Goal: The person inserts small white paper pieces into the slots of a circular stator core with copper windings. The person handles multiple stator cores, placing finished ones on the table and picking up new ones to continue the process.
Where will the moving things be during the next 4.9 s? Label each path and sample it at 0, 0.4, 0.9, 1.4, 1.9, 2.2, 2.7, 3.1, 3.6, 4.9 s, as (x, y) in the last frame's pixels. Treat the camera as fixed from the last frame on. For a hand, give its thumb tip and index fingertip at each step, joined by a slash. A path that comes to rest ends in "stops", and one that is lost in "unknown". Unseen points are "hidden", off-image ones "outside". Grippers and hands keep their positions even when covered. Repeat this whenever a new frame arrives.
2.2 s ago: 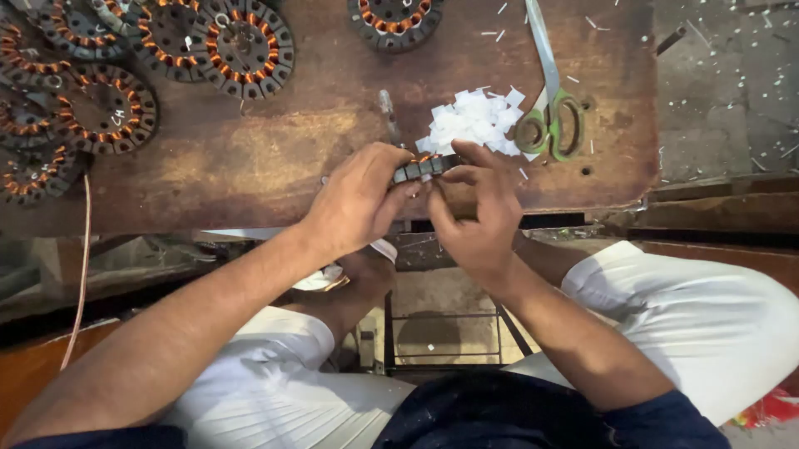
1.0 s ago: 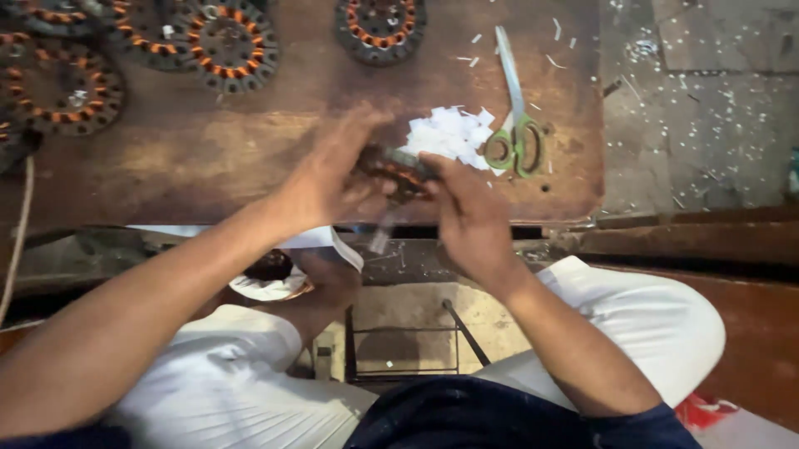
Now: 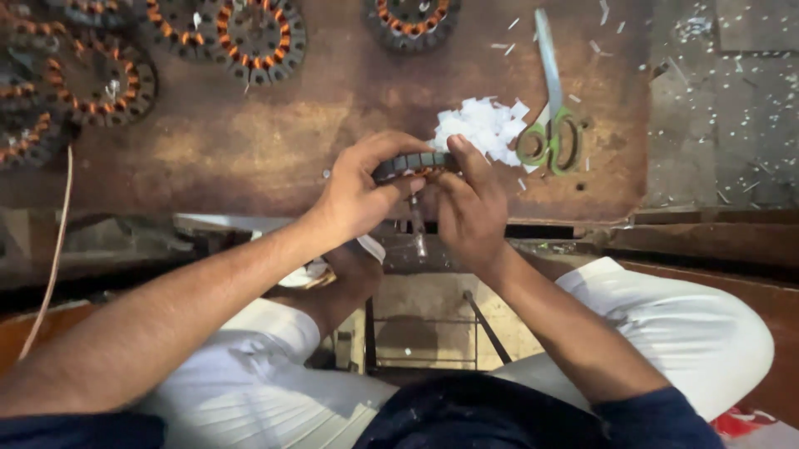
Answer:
copper-wound stator core with shaft: (412, 166) (411, 169) (410, 165) (408, 164) (408, 164) (405, 164) (398, 169) (405, 164) (415, 199) (421, 174)
left hand: (417, 185)/(426, 154) (414, 186)/(426, 153) (409, 184)/(420, 151) (405, 178)/(411, 151) (401, 178)/(409, 151) (405, 181)/(410, 150) (401, 179)/(403, 150) (406, 181)/(413, 154) (412, 225)/(420, 186) (410, 190)/(422, 158)
right hand: (437, 182)/(436, 167) (518, 268)/(527, 252) (436, 190)/(436, 181) (439, 185)/(432, 174) (431, 187)/(419, 174) (430, 187)/(422, 175) (425, 180)/(421, 175) (433, 188)/(417, 173) (446, 214)/(452, 176) (438, 188)/(446, 155)

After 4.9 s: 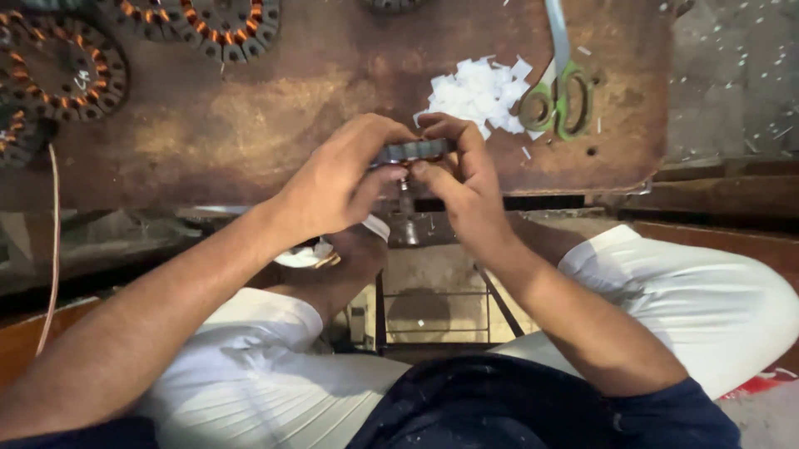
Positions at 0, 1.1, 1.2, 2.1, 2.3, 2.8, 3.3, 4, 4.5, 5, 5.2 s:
copper-wound stator core with shaft: (406, 152) (374, 139) (376, 140) (376, 139) (373, 140) (374, 139) (386, 148) (403, 174) (381, 132) (386, 142) (377, 134)
small white paper piece: hidden (391, 172) (392, 169) (393, 145) (388, 147) hidden hidden hidden hidden hidden hidden
small white paper piece: hidden hidden hidden hidden hidden hidden hidden hidden hidden (469, 184) (451, 140)
left hand: (394, 171)/(404, 135) (370, 162)/(381, 122) (375, 162)/(383, 127) (376, 158)/(380, 123) (372, 152)/(375, 127) (370, 155)/(375, 129) (391, 181)/(393, 139) (394, 202)/(388, 158) (380, 148)/(380, 115) (376, 155)/(384, 112) (399, 162)/(411, 112)
right hand: (427, 166)/(434, 128) (406, 170)/(402, 166) (408, 167)/(401, 164) (416, 155)/(403, 144) (411, 157)/(398, 149) (402, 157)/(388, 151) (424, 166)/(423, 151) (421, 188)/(420, 155) (438, 144)/(428, 121) (478, 193)/(472, 177) (462, 151)/(457, 138)

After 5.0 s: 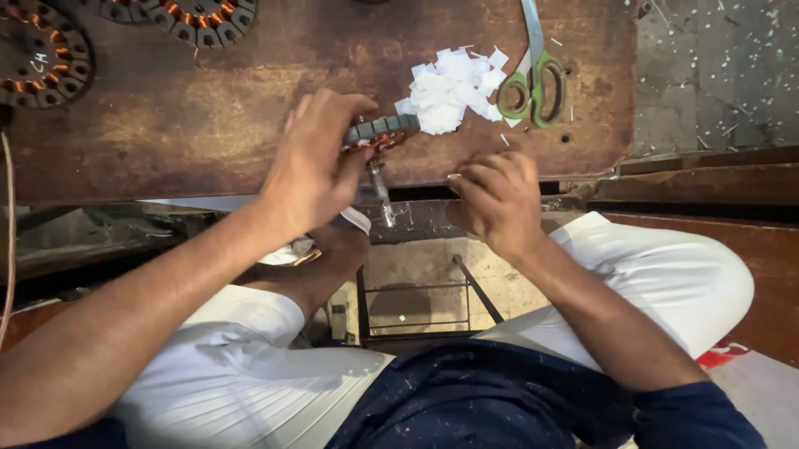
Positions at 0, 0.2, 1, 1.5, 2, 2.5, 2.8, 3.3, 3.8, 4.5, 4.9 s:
copper-wound stator core with shaft: (373, 133) (365, 124) (362, 138) (354, 139) (361, 139) (364, 134) (362, 131) (361, 135) (368, 132) (366, 137) (372, 144)
small white paper piece: (453, 177) (436, 133) (406, 149) (384, 161) (378, 155) (377, 141) (373, 138) (372, 144) (385, 138) hidden hidden
left hand: (363, 147)/(372, 102) (387, 153)/(400, 101) (368, 157)/(371, 121) (360, 151)/(358, 121) (364, 154)/(367, 124) (359, 151)/(358, 124) (355, 149)/(360, 123) (360, 149)/(365, 117) (371, 142)/(369, 107) (369, 147)/(368, 116) (384, 166)/(377, 130)
right hand: (462, 185)/(456, 169) (446, 144)/(442, 131) (404, 169)/(387, 157) (402, 164)/(389, 158) (398, 159)/(389, 156) (400, 154)/(384, 146) (388, 152)/(375, 145) (382, 164)/(372, 138) (396, 150)/(409, 121) (397, 142)/(383, 132) (415, 155)/(407, 136)

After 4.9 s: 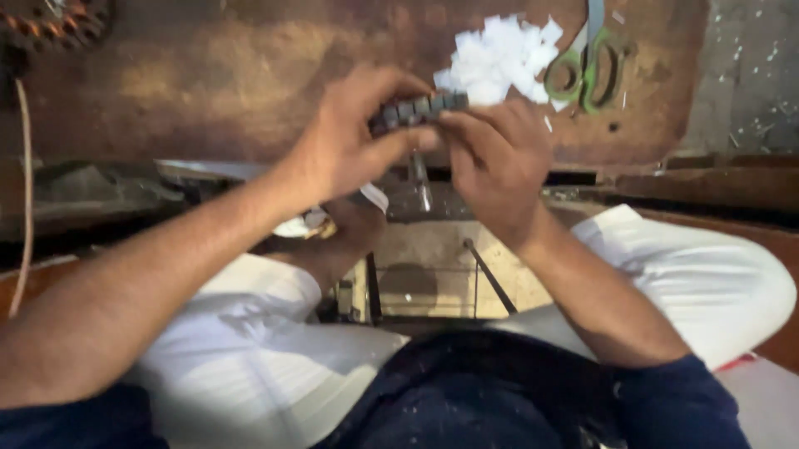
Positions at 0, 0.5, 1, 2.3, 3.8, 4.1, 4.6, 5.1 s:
copper-wound stator core with shaft: (418, 111) (433, 132) (421, 108) (412, 113) (412, 94) (415, 96) (408, 91) (408, 97)
small white paper piece: hidden hidden hidden hidden (431, 112) (431, 103) (419, 101) hidden
left hand: (429, 136)/(427, 96) (418, 178)/(423, 127) (424, 126)/(437, 84) (401, 129)/(418, 100) (402, 114)/(421, 73) (407, 116)/(421, 75) (397, 112)/(405, 81) (405, 114)/(415, 82)
right hand: (462, 128)/(459, 105) (465, 155)/(460, 122) (446, 122)/(453, 103) (433, 121)/(431, 85) (451, 123)/(441, 114) (452, 115)/(441, 102) (442, 122)/(424, 108) (442, 116)/(424, 96)

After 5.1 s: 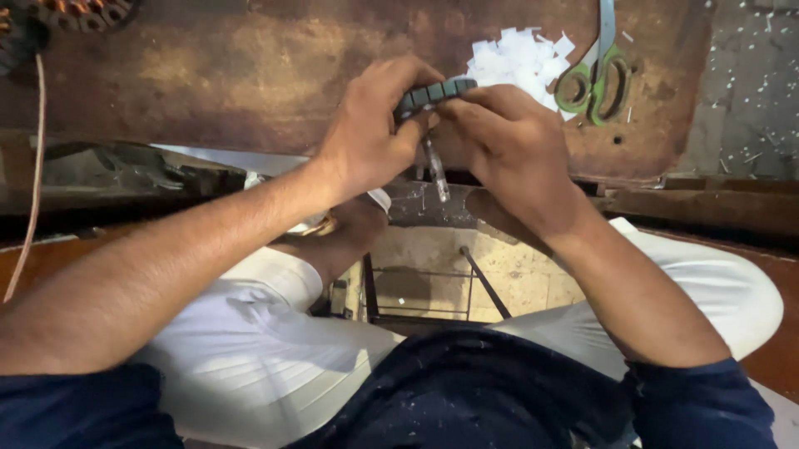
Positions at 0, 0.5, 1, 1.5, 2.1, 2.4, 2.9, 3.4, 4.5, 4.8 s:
copper-wound stator core with shaft: (429, 97) (443, 131) (442, 133) (439, 111) (414, 107) (430, 95) (443, 87) (439, 88) (433, 90) (432, 88)
small white paper piece: hidden hidden hidden hidden hidden hidden hidden (484, 140) (445, 100) (443, 97)
left hand: (425, 114)/(437, 84) (443, 150)/(451, 108) (445, 154)/(443, 114) (443, 121)/(460, 78) (400, 120)/(421, 81) (413, 111)/(445, 77) (421, 104)/(444, 66) (425, 108)/(442, 69) (420, 106)/(431, 80) (420, 108)/(433, 72)
right hand: (461, 118)/(447, 97) (470, 140)/(481, 98) (463, 146)/(475, 118) (469, 116)/(480, 91) (446, 125)/(441, 85) (452, 115)/(457, 87) (500, 148)/(517, 103) (481, 167)/(490, 135) (462, 120)/(453, 106) (456, 120)/(451, 101)

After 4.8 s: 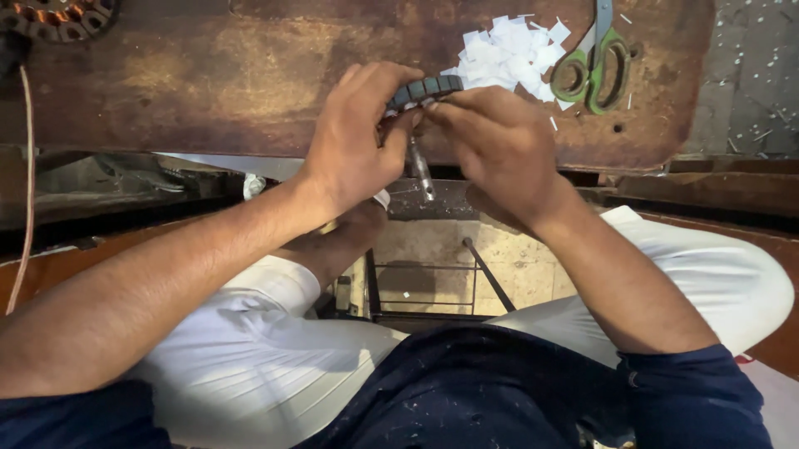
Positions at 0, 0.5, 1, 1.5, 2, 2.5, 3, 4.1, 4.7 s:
copper-wound stator core with shaft: (416, 95) (413, 99) (418, 99) (426, 141) (434, 108) (426, 109) (410, 107) (416, 93) (420, 99)
left hand: (405, 115)/(416, 79) (407, 117)/(415, 80) (422, 123)/(422, 83) (417, 180)/(422, 131) (426, 133)/(441, 88) (422, 130)/(438, 85) (402, 124)/(411, 78) (405, 112)/(419, 74) (405, 117)/(420, 72)
right hand: (442, 126)/(435, 108) (449, 124)/(432, 107) (447, 114)/(451, 99) (449, 168)/(460, 134) (451, 128)/(460, 109) (442, 125)/(465, 95) (445, 126)/(445, 78) (464, 165)/(485, 106) (505, 137)/(505, 128)

